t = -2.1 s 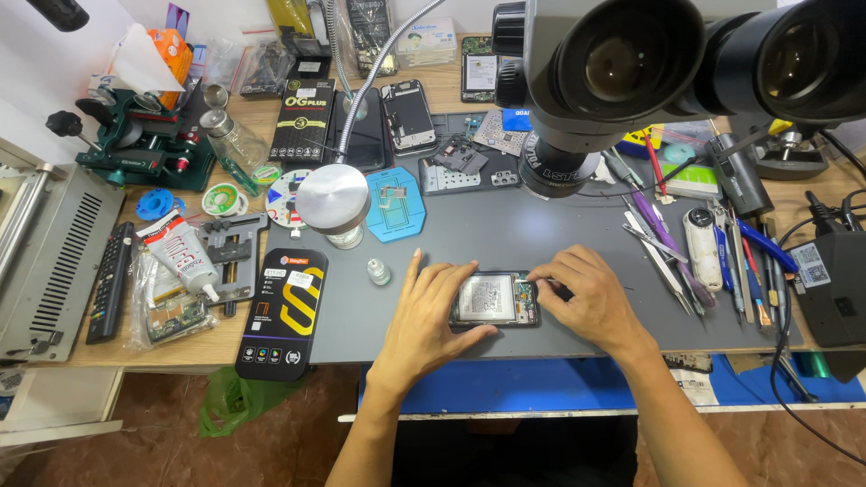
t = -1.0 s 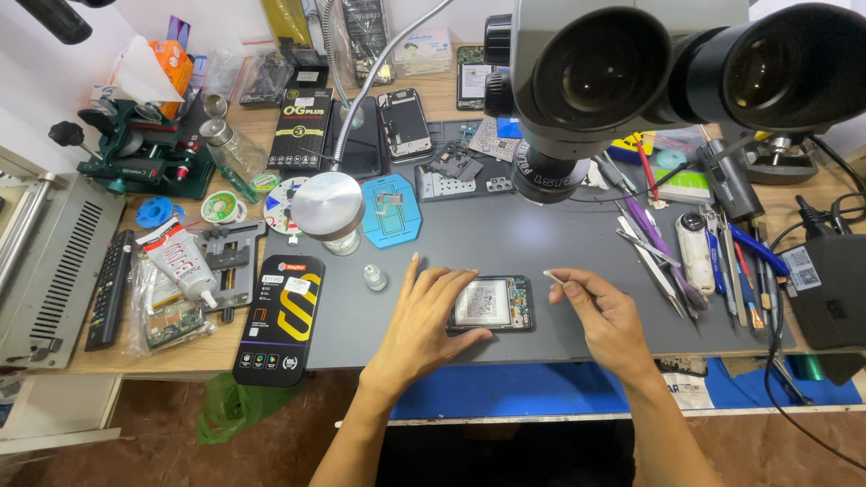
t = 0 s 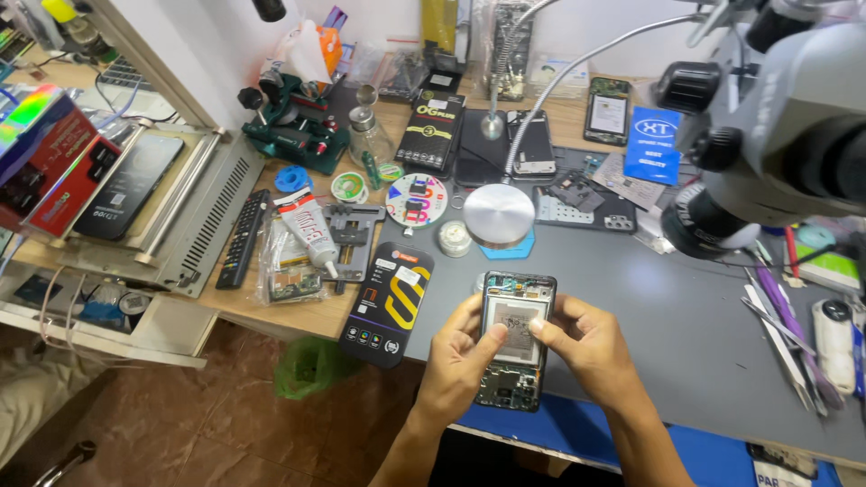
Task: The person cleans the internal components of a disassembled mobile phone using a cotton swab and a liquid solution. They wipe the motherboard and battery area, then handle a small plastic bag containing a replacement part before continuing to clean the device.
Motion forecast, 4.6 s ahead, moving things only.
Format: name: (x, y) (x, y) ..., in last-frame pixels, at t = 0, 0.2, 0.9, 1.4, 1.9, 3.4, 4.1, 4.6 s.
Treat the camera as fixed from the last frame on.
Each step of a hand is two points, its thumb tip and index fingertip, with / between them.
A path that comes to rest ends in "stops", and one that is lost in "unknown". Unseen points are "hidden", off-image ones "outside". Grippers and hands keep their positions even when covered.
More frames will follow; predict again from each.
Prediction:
opened smartphone with exposed battery: (514, 341) (498, 325) (514, 304) (518, 306) (511, 331) (507, 315) stops
white cotton swab: (560, 293) (540, 286) (564, 277) (565, 281) (560, 306) (568, 301) (536, 293) (512, 276)
left hand: (505, 335)/(506, 297) (483, 310)/(494, 285) (504, 288)/(516, 266) (506, 292)/(519, 269) (502, 317)/(509, 293) (499, 286)/(514, 283) (496, 294)/(512, 286) (500, 296)/(516, 287)
right hand: (534, 330)/(524, 309) (524, 315)/(528, 291) (542, 303)/(553, 279) (541, 306)/(553, 280) (533, 329)/(547, 302) (533, 323)/(567, 282) (534, 313)/(546, 293) (525, 292)/(520, 283)

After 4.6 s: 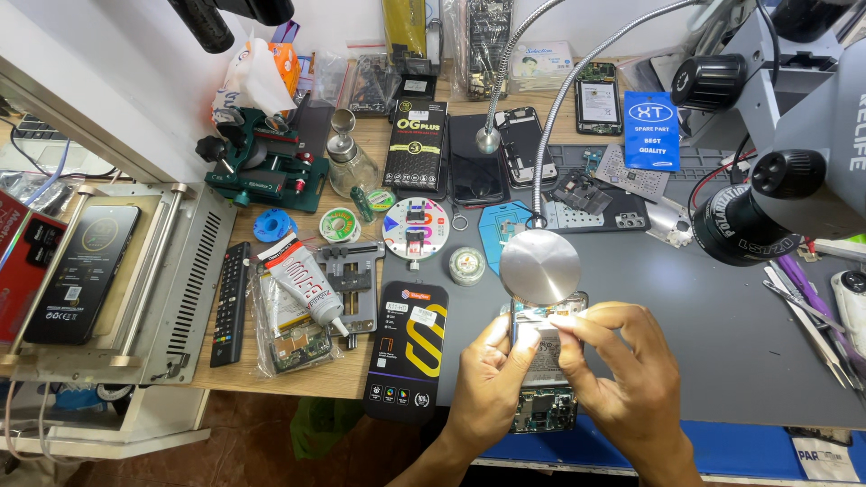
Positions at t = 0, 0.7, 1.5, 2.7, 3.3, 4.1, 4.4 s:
right hand: (570, 337)/(563, 329) (568, 333)/(561, 325) (565, 335)/(562, 329) (560, 339)/(557, 335) (564, 346)/(566, 337) (550, 344)/(556, 339) (552, 343)/(555, 341)

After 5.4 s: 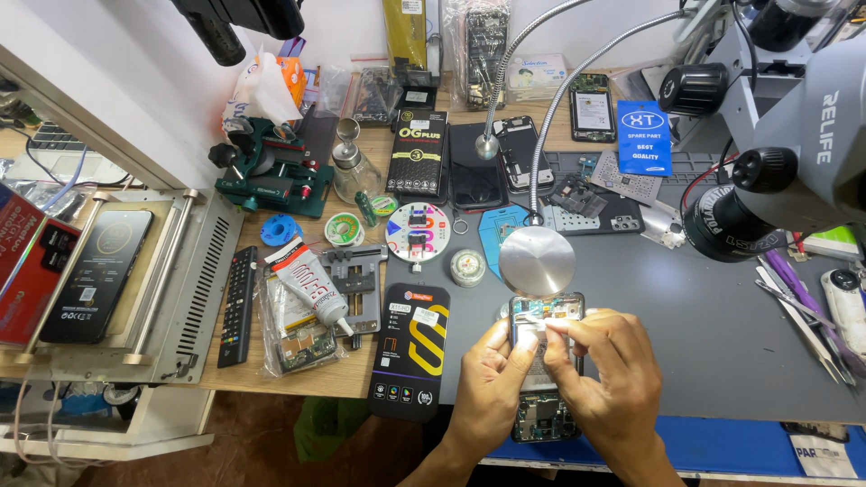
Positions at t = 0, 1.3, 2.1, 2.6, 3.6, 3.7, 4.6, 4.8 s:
white cotton swab: (547, 323) (542, 324) (542, 324) (542, 318) (594, 316) (644, 311) (551, 326) (540, 323)
right hand: (556, 337)/(556, 333) (556, 339)/(556, 335) (553, 337)/(554, 334) (553, 333)/(554, 329) (610, 341)/(601, 326) (656, 341)/(644, 327) (562, 342)/(566, 337) (555, 345)/(556, 336)

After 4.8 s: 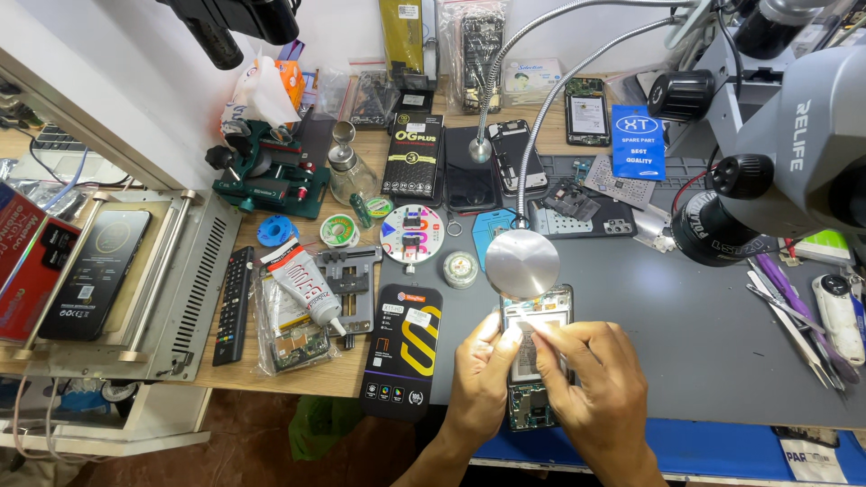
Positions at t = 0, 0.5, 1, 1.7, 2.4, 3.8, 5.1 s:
white cotton swab: (528, 325) (522, 325) (518, 325) (516, 324) (515, 321) (556, 347) (543, 347)
right hand: (543, 347)/(543, 337) (533, 348)/(534, 335) (527, 349)/(528, 335) (526, 349)/(527, 335) (529, 345)/(530, 334) (547, 354)/(548, 344) (523, 345)/(525, 337)

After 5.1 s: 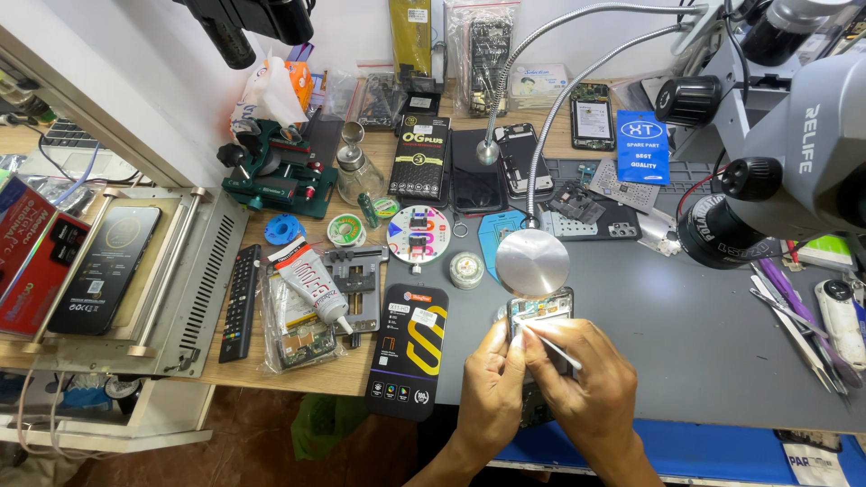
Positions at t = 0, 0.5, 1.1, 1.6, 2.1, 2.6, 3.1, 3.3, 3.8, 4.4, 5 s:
white cotton swab: (552, 346) (550, 345) (549, 345) (552, 343) (555, 345) (559, 342) (561, 341) (555, 344) (604, 349) (561, 345) (559, 341)
right hand: (531, 345)/(533, 336) (529, 346)/(535, 337) (528, 345)/(530, 335) (529, 346)/(535, 337) (530, 345)/(539, 338) (533, 343)/(541, 336) (534, 344)/(540, 337) (529, 345)/(534, 335) (576, 346)/(569, 337) (539, 343)/(542, 333) (535, 341)/(540, 332)

